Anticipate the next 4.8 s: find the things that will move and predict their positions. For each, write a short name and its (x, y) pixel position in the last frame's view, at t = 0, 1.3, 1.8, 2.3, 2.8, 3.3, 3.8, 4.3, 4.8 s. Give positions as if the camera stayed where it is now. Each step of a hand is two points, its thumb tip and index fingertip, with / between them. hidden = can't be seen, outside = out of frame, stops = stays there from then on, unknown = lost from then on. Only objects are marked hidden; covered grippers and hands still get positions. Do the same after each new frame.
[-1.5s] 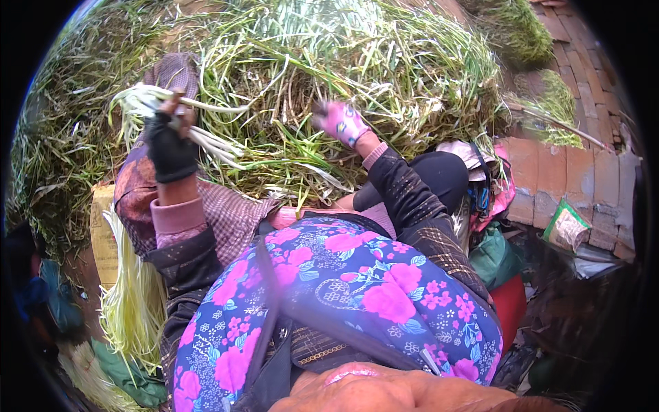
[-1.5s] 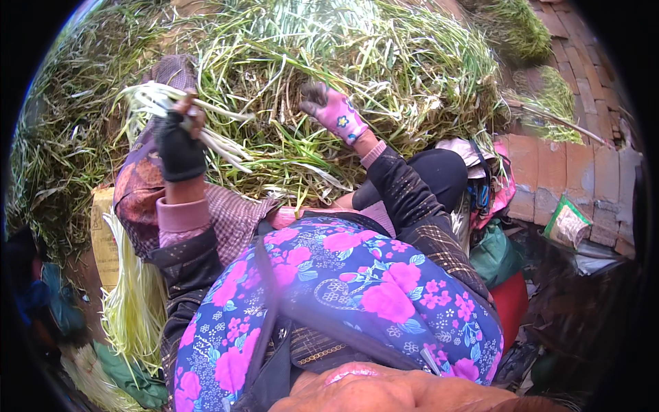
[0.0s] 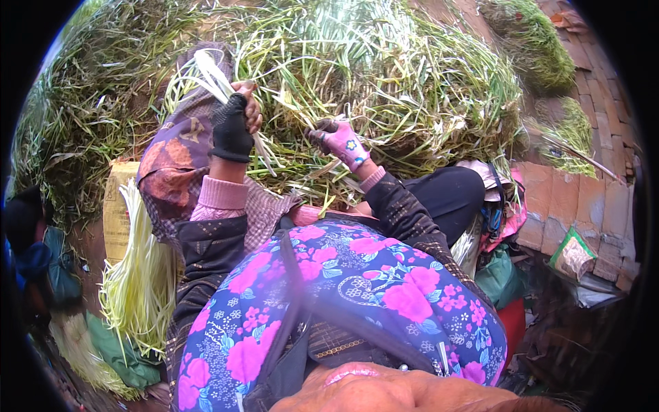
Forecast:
bunch of peeled white stalks: (221, 88) (211, 81) (180, 77) (186, 73) (181, 68) (158, 73) (166, 64) (174, 67) (183, 71)
clump of loose green leaves: (299, 167) (299, 167) (277, 154) (277, 160) (284, 157) (376, 104) (541, 110) hidden hidden
left hand: (247, 85)/(252, 86) (234, 89)/(231, 81) (195, 96)/(193, 79) (201, 93)/(198, 85) (194, 92)/(193, 82) (170, 84)/(171, 73) (182, 75)/(183, 62) (195, 81)/(195, 69) (207, 84)/(206, 72)
right hand: (309, 133)/(308, 130) (313, 130)/(318, 126) (290, 173)/(295, 158) (301, 189)/(301, 184) (304, 187)/(308, 183) (442, 93)/(442, 84) (456, 63)/(462, 54) (433, 119)/(436, 117) (390, 103)/(415, 93)

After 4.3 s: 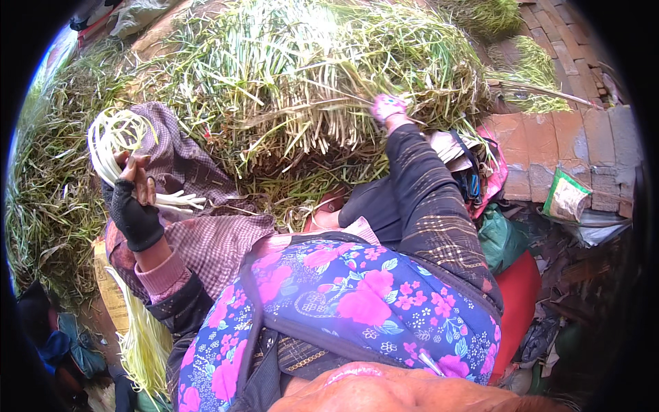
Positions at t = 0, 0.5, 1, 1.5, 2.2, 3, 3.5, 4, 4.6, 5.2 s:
bunch of peeled white stalks: (107, 160) (115, 160) (118, 163) (130, 154) (128, 155) (138, 154) (142, 155) (146, 153) (155, 140) (195, 128)
bundle of unpeeled green stalks: (314, 82) (314, 82) (304, 79) (248, 106) (281, 95) (281, 95) (281, 95) (300, 92) (259, 112) (256, 106)
left hand: (128, 166)/(124, 154) (137, 165)/(134, 153) (141, 165)/(138, 154) (150, 158)/(149, 143) (151, 163)/(149, 152) (161, 162)/(159, 153) (165, 165)/(163, 154) (168, 161)/(167, 151) (177, 148)/(176, 138) (213, 139)/(211, 140)
right hand: (375, 106)/(378, 104) (326, 106)/(348, 87) (339, 100)/(355, 88) (256, 172)/(268, 141) (309, 73)/(309, 69) (344, 98)/(353, 98) (340, 99)/(349, 101) (321, 90)/(328, 95) (262, 141)/(280, 142) (248, 142)/(262, 147)

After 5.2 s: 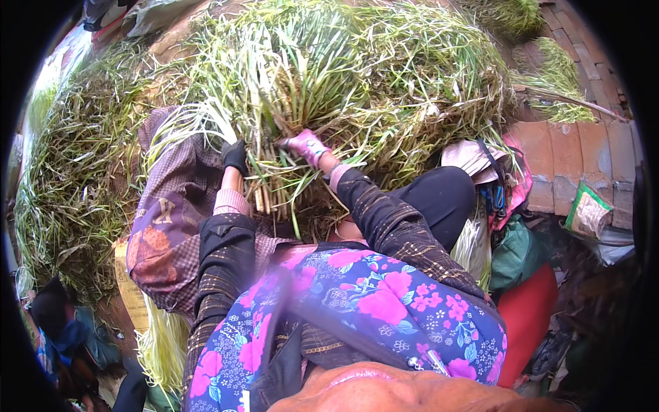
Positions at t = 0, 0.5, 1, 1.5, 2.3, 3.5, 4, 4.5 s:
bunch of peeled white stalks: (221, 129) (169, 143) (188, 123) (160, 155) (159, 158) (156, 164) (168, 154) (210, 146)
bundle of unpeeled green stalks: (283, 111) (237, 102) (321, 85) (274, 95) (265, 100) (261, 116) stops
single leafy stalk: hidden hidden hidden hidden hidden (235, 73) (277, 92) (253, 158)
left hand: (240, 140)/(238, 141) (204, 146)/(209, 138) (198, 132)/(208, 118) (178, 149)/(176, 135) (179, 150)/(177, 137) (179, 160)/(179, 145) (189, 150)/(193, 140) (244, 153)/(239, 144)
right hand: (275, 146)/(289, 150) (237, 147)/(247, 135) (364, 74)/(377, 62) (306, 115)/(311, 100) (313, 102)/(327, 90) (228, 102)/(227, 89) (283, 120)/(280, 112) (268, 181)/(266, 171)

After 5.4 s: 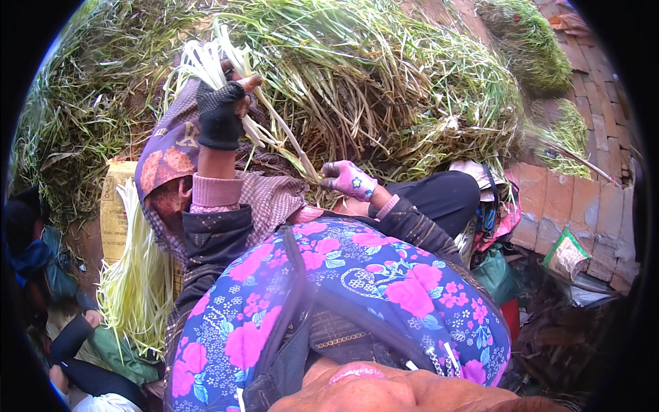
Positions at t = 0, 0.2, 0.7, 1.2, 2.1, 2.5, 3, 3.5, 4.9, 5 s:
bunch of peeled white stalks: (211, 74) (189, 75) (228, 76) (260, 85) (270, 97) (191, 101) (192, 97) (254, 100) stops
single leafy stalk: (273, 115) (269, 113) (277, 112) (302, 99) (328, 124) hidden hidden hidden hidden hidden
single leafy stalk: hidden hidden hidden hidden hidden hidden (324, 79) (289, 127) (288, 118) (288, 118)
left hand: (255, 81)/(238, 66) (219, 73)/(209, 58) (258, 82)/(254, 71) (290, 97)/(289, 95) (286, 122)/(293, 119) (197, 96)/(201, 82) (208, 95)/(208, 86) (280, 107)/(283, 108) (293, 116)/(297, 116) (290, 115)/(295, 114)
right hand: (322, 184)/(323, 181) (355, 193)/(356, 188) (298, 132)/(288, 124) (311, 131)/(306, 129) (426, 92)/(419, 93) (345, 121)/(348, 126) (333, 92)/(337, 94) (310, 162)/(307, 155) (289, 133)/(288, 124) (289, 135)/(289, 128)

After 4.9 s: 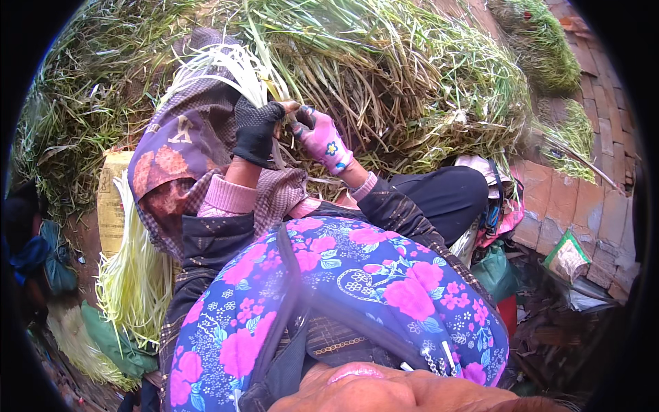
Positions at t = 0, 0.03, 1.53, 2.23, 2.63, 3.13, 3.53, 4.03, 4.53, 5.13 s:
bunch of peeled white stalks: (252, 88) (252, 88) (251, 78) (232, 69) (192, 82) (248, 85) (258, 83) (260, 85) (264, 84) (276, 87)
single leafy stalk: (287, 107) (287, 107) (275, 114) (269, 121) hidden hidden hidden hidden hidden hidden
left hand: (292, 106)/(297, 105) (289, 104)/(294, 103) (276, 88)/(278, 87) (246, 86)/(250, 90) (203, 74)/(211, 76) (272, 92)/(272, 83) (289, 100)/(284, 88) (292, 101)/(284, 94) (294, 100)/(288, 96) (303, 108)/(298, 116)
right hand: (288, 123)/(287, 114) (288, 125)/(288, 117) (282, 127)/(280, 124) (306, 146)/(310, 149) (356, 79)/(356, 76) (335, 130)/(335, 125) (305, 116)/(304, 103) (301, 108)/(302, 108) (310, 105)/(310, 107) (317, 105)/(317, 107)

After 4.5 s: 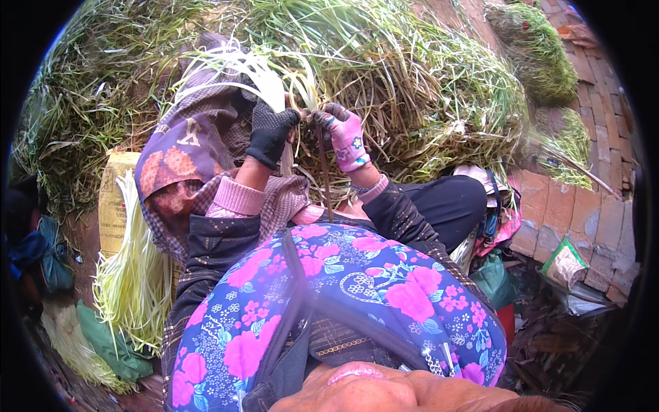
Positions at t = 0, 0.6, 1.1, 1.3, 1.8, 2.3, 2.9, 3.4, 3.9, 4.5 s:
bunch of peeled white stalks: (271, 91) (282, 95) (289, 97) (288, 97) (268, 90) (253, 83) (203, 88) (236, 82) (206, 86) (240, 84)
single leafy stalk: (313, 111) (314, 113) (316, 114) (315, 116) (307, 117) (313, 110) (300, 104) (300, 108) hidden hidden
left hand: (299, 108)/(294, 103) (308, 116)/(303, 124) (314, 118)/(308, 120) (311, 118)/(308, 117) (289, 101)/(296, 108) (275, 90)/(278, 90) (213, 82)/(224, 80) (257, 87)/(266, 85) (215, 79)/(225, 80) (259, 86)/(267, 88)
right hand: (315, 113)/(315, 115) (321, 114)/(321, 115) (324, 119)/(326, 120) (319, 122)/(321, 124) (321, 124)/(325, 126) (354, 104)/(362, 105) (434, 107)/(445, 112) (303, 136)/(298, 153) (336, 104)/(338, 102) (324, 149)/(327, 141)

